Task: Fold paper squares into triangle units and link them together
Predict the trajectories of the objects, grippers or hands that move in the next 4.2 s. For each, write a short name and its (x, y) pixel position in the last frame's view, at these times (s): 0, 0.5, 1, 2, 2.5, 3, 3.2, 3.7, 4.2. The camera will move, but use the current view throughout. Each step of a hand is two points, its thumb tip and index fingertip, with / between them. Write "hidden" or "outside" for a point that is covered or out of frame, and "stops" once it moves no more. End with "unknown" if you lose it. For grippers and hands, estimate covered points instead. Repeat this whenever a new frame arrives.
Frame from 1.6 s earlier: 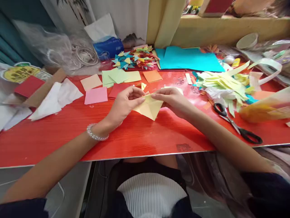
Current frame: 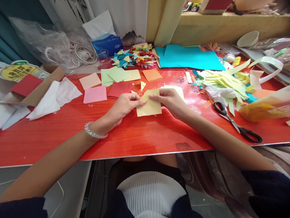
yellow paper square: (149, 104) (153, 108) (154, 109) (154, 112) (154, 106) (152, 104) (148, 102) stops
left hand: (150, 100)/(142, 105) (152, 107)/(149, 110) (153, 110)/(150, 112) (150, 100)/(145, 105) (148, 99)/(143, 106) (150, 96)/(147, 102) (147, 92)/(145, 96) (147, 94)/(148, 98) (147, 92)/(147, 98)
right hand: (148, 96)/(150, 101) (146, 100)/(153, 103) (146, 102)/(154, 105) (146, 105)/(151, 108) (150, 97)/(152, 101) (149, 97)/(151, 99) (153, 93)/(153, 100) (156, 95)/(146, 90) (162, 76)/(147, 81)

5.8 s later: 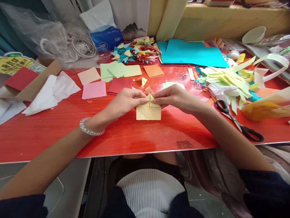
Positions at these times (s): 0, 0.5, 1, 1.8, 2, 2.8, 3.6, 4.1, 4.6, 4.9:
yellow paper square: (149, 110) (149, 115) (149, 117) (149, 118) (149, 118) (151, 121) (149, 120) (149, 121) (150, 119) (149, 113)
left hand: (153, 100)/(150, 103) (153, 108)/(149, 109) (151, 109)/(149, 111) (148, 113)/(144, 116) (148, 113)/(143, 116) (154, 106)/(147, 111) (151, 104)/(148, 108) (151, 104)/(148, 109) (149, 107)/(146, 110) (149, 110)/(135, 113)
right hand: (152, 102)/(150, 104) (152, 107)/(157, 113) (153, 112)/(155, 116) (151, 113)/(153, 116) (151, 114)/(159, 116) (152, 117)/(160, 117) (149, 111)/(156, 115) (148, 111)/(156, 116) (152, 114)/(147, 112) (151, 108)/(149, 106)

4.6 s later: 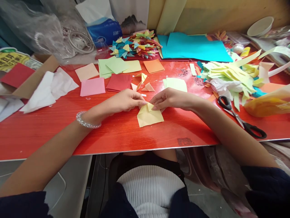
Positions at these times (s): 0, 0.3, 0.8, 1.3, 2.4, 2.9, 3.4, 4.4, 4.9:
yellow paper square: (150, 116) (149, 110) (149, 111) (149, 112) (148, 113) (154, 104) (153, 82) (147, 79) (147, 80)
left hand: (149, 104)/(146, 107) (149, 106)/(135, 110) (148, 108)/(135, 109) (147, 109)/(136, 110) (150, 99)/(148, 102) (149, 98)/(145, 99) (149, 92)/(144, 94) (150, 92)/(150, 94) (150, 94)/(151, 94)
right hand: (152, 111)/(147, 109) (151, 105)/(149, 103) (148, 104)/(152, 107) (147, 107)/(158, 108) (148, 107)/(156, 112) (149, 93)/(154, 99) (149, 90)/(149, 94) (151, 87)/(153, 94) (149, 92)/(148, 92)

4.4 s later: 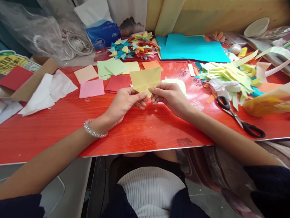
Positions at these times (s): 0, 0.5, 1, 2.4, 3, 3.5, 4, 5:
yellow paper square: (146, 81) (146, 81) (151, 85) (147, 100) (147, 103) (149, 105) (149, 109) (150, 109)
left hand: (149, 93)/(149, 95) (149, 95)/(150, 95) (145, 91)/(143, 93) (147, 88)/(145, 97) (147, 92)/(146, 98) (148, 98)/(147, 100) (147, 98)/(148, 98) (146, 103)/(150, 95)
right hand: (151, 89)/(153, 95) (148, 93)/(147, 93) (145, 97)/(146, 100) (152, 93)/(143, 89) (147, 95)/(145, 99) (147, 96)/(145, 98) (145, 100)/(148, 105) (146, 101)/(149, 106)

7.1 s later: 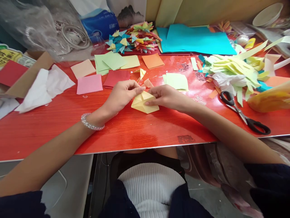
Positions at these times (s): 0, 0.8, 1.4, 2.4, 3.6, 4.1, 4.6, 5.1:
yellow paper square: (145, 103) (149, 80) (145, 86) (148, 90) (146, 95) (148, 89) (148, 90) (147, 93)
left hand: (147, 87)/(141, 95) (144, 88)/(142, 88) (146, 81)/(148, 87) (142, 83)/(146, 79) (144, 85)/(147, 83) (141, 81)/(146, 77) (139, 82)/(144, 79) (146, 86)/(147, 83)
right hand: (144, 104)/(150, 104) (149, 84)/(147, 87) (148, 87)/(151, 94) (153, 77)/(148, 83) (147, 89)/(143, 88) (154, 83)/(148, 80) (155, 84)/(148, 80) (153, 85)/(146, 83)

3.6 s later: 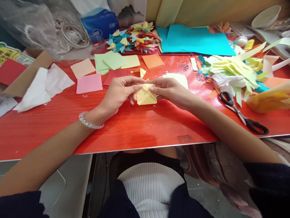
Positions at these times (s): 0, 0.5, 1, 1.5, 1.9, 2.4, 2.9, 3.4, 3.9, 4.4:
yellow paper square: (146, 94) (148, 89) (148, 90) (147, 93) (146, 94) (146, 94) (146, 97) (146, 100) (146, 101) (143, 95)
left hand: (145, 85)/(147, 83) (142, 81)/(146, 77) (139, 82)/(144, 79) (146, 86)/(148, 83) (148, 88)/(146, 88) (145, 84)/(146, 85) (145, 89)/(146, 90) (145, 90)/(145, 92) (146, 91)/(146, 92) (144, 81)/(145, 86)
right hand: (147, 89)/(144, 88) (154, 83)/(148, 79) (155, 84)/(149, 79) (153, 85)/(146, 83) (150, 83)/(144, 84) (149, 82)/(147, 90) (147, 86)/(146, 92) (147, 93)/(145, 93) (147, 92)/(147, 95) (147, 89)/(147, 92)

